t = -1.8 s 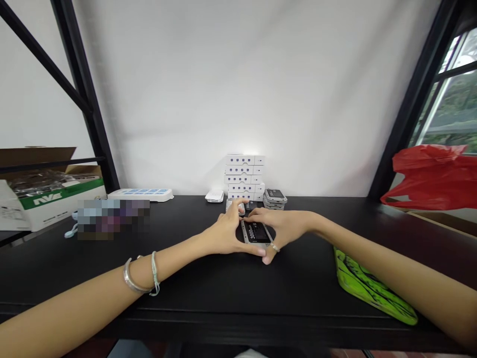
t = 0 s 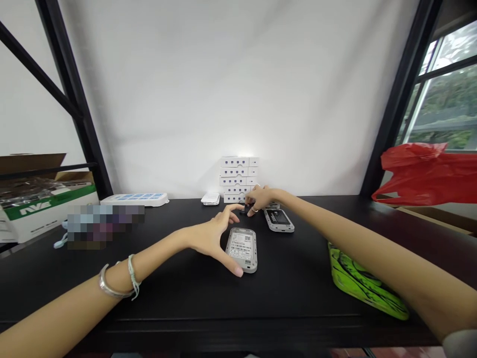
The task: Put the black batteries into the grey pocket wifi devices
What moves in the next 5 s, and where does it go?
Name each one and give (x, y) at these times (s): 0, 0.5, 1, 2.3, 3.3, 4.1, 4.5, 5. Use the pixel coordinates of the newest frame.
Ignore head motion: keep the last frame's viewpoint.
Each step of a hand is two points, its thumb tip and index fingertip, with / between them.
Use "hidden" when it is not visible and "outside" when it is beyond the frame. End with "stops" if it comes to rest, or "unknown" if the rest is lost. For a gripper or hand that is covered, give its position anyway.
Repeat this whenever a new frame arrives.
grey pocket wifi device: (241, 250) (243, 248) (247, 243) (280, 217) hidden (280, 219) stops
grey pocket wifi device: (270, 196) (270, 196) (270, 196) (270, 196) (246, 231) (247, 241) (243, 236) (242, 236)
black battery: (250, 209) (249, 206) (244, 231) (280, 213) hidden hidden (280, 214) (280, 214)
black battery: (270, 193) (270, 193) (270, 193) (270, 193) (245, 228) (243, 226) (249, 204) (245, 210)
left hand: (239, 278)/(245, 209) (240, 271)/(242, 212) (245, 264)/(236, 206) (246, 256)/(237, 210) (247, 255)/(235, 203) (245, 257)/(234, 208) stops
right hand: (249, 218)/(248, 206) (252, 220)/(244, 200) (247, 246)/(238, 224) (291, 228)/(271, 209) (251, 249)/(237, 219) (247, 240)/(240, 212) (249, 202)/(246, 196) (248, 217)/(245, 208)

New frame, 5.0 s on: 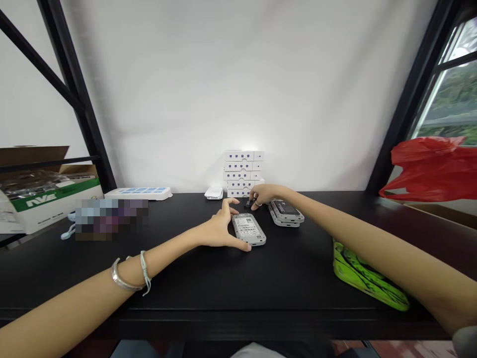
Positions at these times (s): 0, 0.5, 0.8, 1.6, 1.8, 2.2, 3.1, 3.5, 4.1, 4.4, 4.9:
grey pocket wifi device: (287, 213) (287, 213) (289, 211) (258, 233) (260, 235) (260, 235) (260, 235) (259, 235) (258, 235) (259, 234) (239, 200)
grey pocket wifi device: (248, 230) (235, 207) (235, 204) stops
black battery: (286, 209) (286, 209) (288, 207) (257, 228) (258, 230) (258, 230) (258, 195) (256, 199) (257, 199) (252, 200) (255, 200)
left hand: (251, 251)/(239, 205) (237, 217)/(232, 186) (235, 213)/(235, 189) (263, 262)/(254, 205) (259, 261)/(251, 206) (263, 262)/(251, 206) (264, 261)/(246, 206) (262, 262)/(246, 205) (262, 261)/(248, 206) (261, 261)/(247, 206) (243, 212)/(232, 184)
right hand: (253, 211)/(249, 203) (278, 208)/(270, 197) (297, 222)/(279, 202) (270, 256)/(253, 218) (266, 256)/(252, 223) (255, 246)/(255, 225) (261, 196)/(256, 185) (251, 198)/(254, 196) (256, 206)/(257, 201) (259, 206)/(259, 205) (267, 199)/(265, 196)

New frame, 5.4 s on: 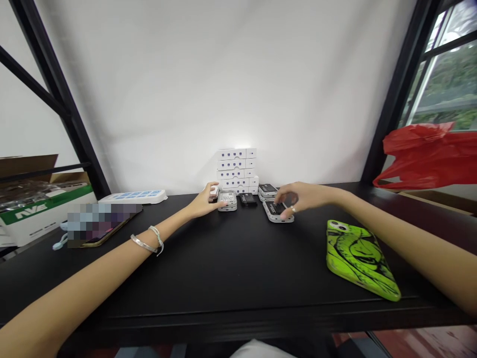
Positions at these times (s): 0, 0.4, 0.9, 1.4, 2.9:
grey pocket wifi device: (278, 212) (277, 211) (265, 225) (251, 233) (248, 230)
black battery: (277, 209) (277, 208) (264, 219) (248, 227) (242, 198)
left hand: (228, 202)/(220, 184) (237, 206)/(230, 184) (255, 249)/(245, 198) (253, 250)/(241, 201) (250, 249)/(238, 202)
right hand: (284, 216)/(276, 205) (286, 223)/(278, 208) (280, 242)/(259, 209) (263, 247)/(249, 217) (246, 204)/(244, 195)

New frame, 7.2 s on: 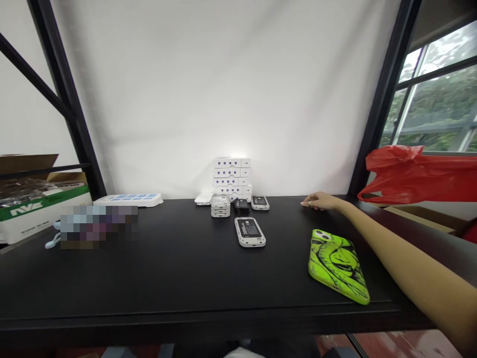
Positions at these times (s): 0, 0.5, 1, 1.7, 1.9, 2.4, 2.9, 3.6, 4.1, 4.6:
grey pocket wifi device: (250, 232) (250, 232) (250, 232) (252, 233) (251, 234) (250, 233) (248, 236) (219, 197) stops
grey pocket wifi device: (260, 204) (260, 204) (260, 204) (260, 204) (260, 204) (260, 204) (260, 204) (260, 204) (246, 231) (243, 238)
black battery: (249, 228) (249, 228) (249, 228) (248, 229) (247, 224) (245, 199) (242, 204) (239, 201) stops
black battery: (259, 201) (259, 201) (259, 201) hidden hidden hidden hidden (260, 201) (246, 227) (242, 232)

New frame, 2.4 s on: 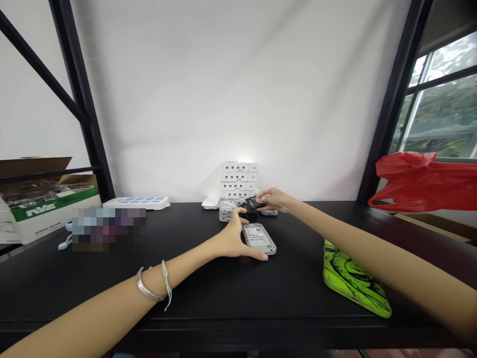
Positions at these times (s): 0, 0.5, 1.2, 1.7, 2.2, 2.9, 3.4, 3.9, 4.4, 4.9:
grey pocket wifi device: (259, 239) (258, 242) (229, 201) stops
grey pocket wifi device: (269, 212) (269, 211) (269, 209) (258, 237) (255, 244) (262, 250) (261, 246) (258, 243) (251, 220) (230, 197)
black battery: hidden hidden (268, 206) (257, 233) (253, 238) (261, 233) (252, 205) stops
left hand: (268, 261)/(246, 213) (268, 262)/(252, 211) (232, 200)/(223, 189) (255, 255)/(242, 225) (256, 264)/(242, 230) (260, 268)/(244, 229) (267, 270)/(251, 234) (267, 265)/(249, 226) (258, 239)/(244, 202) (234, 205)/(223, 184)
right hand: (253, 204)/(256, 201) (250, 216)/(249, 210) (268, 217)/(266, 199) (268, 251)/(260, 225) (256, 250)/(250, 230) (262, 242)/(251, 217) (247, 206)/(252, 197) (263, 208)/(271, 207) (263, 201)/(268, 201) (256, 207)/(256, 204)

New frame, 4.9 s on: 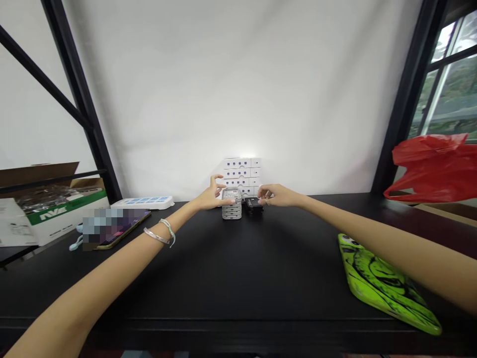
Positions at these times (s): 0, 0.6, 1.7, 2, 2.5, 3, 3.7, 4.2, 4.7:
grey pocket wifi device: (231, 194) (230, 194) (247, 229) (253, 246) (257, 243) (260, 243) (282, 225) (272, 204) (272, 205)
black battery: (253, 202) (253, 202) (253, 202) (252, 202) (266, 206) (258, 236) (280, 219) (271, 201) (271, 202)
left hand: (236, 202)/(224, 181) (218, 226)/(209, 229) (235, 218)/(227, 230) (250, 234)/(232, 245) (257, 268)/(250, 221) (262, 266)/(247, 215) (266, 262)/(250, 215) (257, 231)/(249, 218) (224, 196)/(220, 194)
right hand: (259, 204)/(259, 200) (306, 204)/(317, 205) (284, 198)/(293, 200) (250, 201)/(260, 200) (263, 207)/(263, 199) (257, 236)/(257, 226) (288, 238)/(274, 216) (273, 213)/(270, 202) (283, 208)/(281, 201)

